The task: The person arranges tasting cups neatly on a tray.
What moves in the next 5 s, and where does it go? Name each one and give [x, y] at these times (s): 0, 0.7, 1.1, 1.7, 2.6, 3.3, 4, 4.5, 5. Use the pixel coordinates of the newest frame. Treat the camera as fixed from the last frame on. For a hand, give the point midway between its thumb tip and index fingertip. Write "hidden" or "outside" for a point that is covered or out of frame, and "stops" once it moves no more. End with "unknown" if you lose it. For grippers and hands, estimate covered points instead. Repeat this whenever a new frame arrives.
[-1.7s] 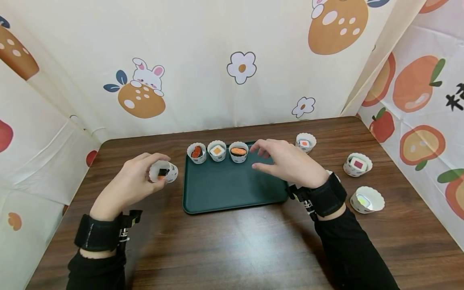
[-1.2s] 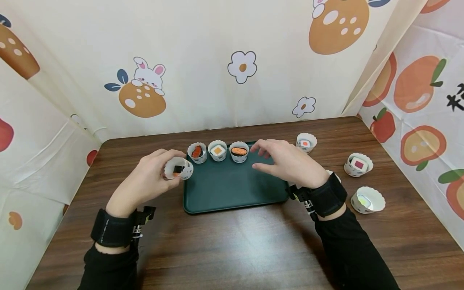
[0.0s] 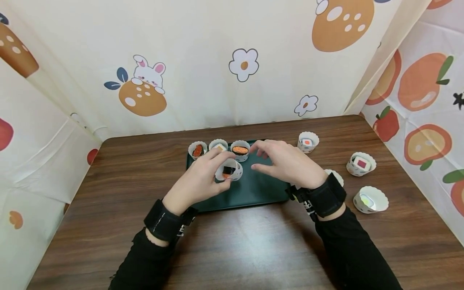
white paper cup with seaweed-banded orange nigiri: [229, 171] [236, 170] [236, 170] [239, 168] [242, 163] [248, 165] [251, 165] stops
left hand: [233, 170] [238, 168] [241, 170] [237, 167] [236, 164] [236, 165] [240, 169] [238, 167] [223, 158]
right hand: [251, 162] [246, 168] [245, 169] [246, 165] [241, 165] [241, 165] [242, 166] [244, 166] [246, 166]

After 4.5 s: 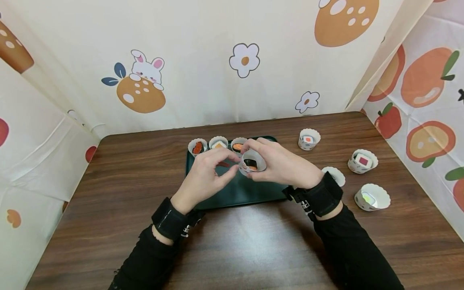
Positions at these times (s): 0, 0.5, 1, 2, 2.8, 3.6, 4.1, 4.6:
white paper cup with seaweed-banded orange nigiri: [252, 164] [254, 163] [259, 159] [265, 155] [264, 151] stops
left hand: [239, 166] [224, 156] [206, 145] stops
right hand: [245, 164] [247, 164] [254, 159] [261, 153] [261, 149] stops

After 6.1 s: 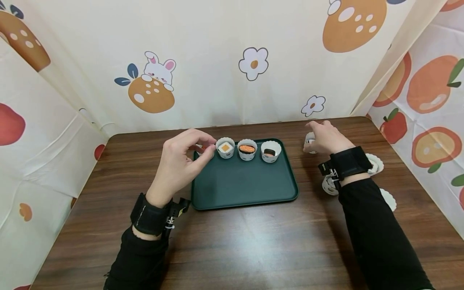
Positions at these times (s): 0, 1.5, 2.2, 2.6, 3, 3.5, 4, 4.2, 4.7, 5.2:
white paper cup with orange-centered sushi roll: [312, 143] [303, 143] [297, 142] [295, 144] [292, 145] [288, 147] [284, 148] [283, 148] [281, 150] [277, 150]
left hand: [213, 145] [218, 147] [219, 147] [220, 148] [220, 149] [222, 150] [223, 151] stops
right hand: [308, 137] [300, 141] [293, 141] [290, 143] [286, 144] [281, 147] [277, 147] [276, 148] [274, 149] [271, 150]

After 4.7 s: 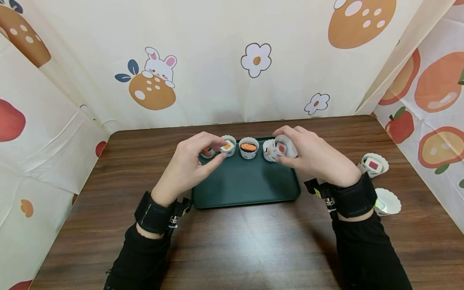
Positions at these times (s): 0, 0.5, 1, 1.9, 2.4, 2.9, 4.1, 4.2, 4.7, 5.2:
white paper cup with orange-centered sushi roll: [283, 149] [280, 150] [274, 152] [260, 155] [254, 157] [252, 158] [249, 157] [249, 157] [246, 156] [242, 158]
left hand: [225, 151] [226, 152] [229, 154] [232, 157] [234, 160] [238, 163] [237, 160] [237, 160] [238, 160] [240, 163]
right hand: [276, 148] [273, 149] [268, 152] [254, 155] [248, 158] [245, 159] [246, 158] [247, 157] stops

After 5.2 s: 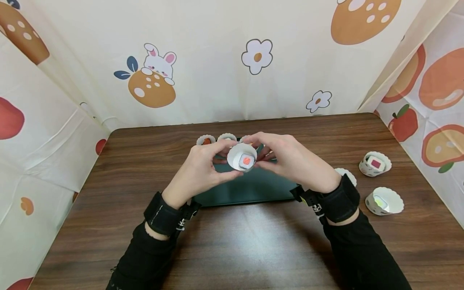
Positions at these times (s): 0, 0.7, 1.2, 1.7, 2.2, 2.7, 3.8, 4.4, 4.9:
white paper cup with orange-centered sushi roll: [242, 157] [239, 160] [239, 163] [237, 164] [236, 166] [235, 168] [227, 168] [217, 169] [212, 172]
left hand: [240, 161] [242, 163] [243, 164] [244, 165] [244, 167] [245, 169] [235, 170] [224, 171] [217, 173]
right hand: [251, 157] [254, 162] [251, 166] [251, 168] [250, 169] [249, 170] [254, 164] [260, 159] [261, 158]

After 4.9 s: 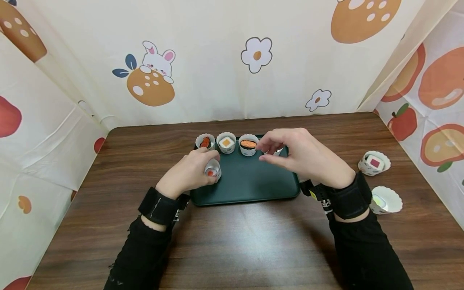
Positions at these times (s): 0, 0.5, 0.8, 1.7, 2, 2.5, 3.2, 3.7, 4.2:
left hand: [216, 172] [214, 174] [214, 174] [213, 175] [213, 175] [212, 174] [212, 171] [212, 158] [215, 147]

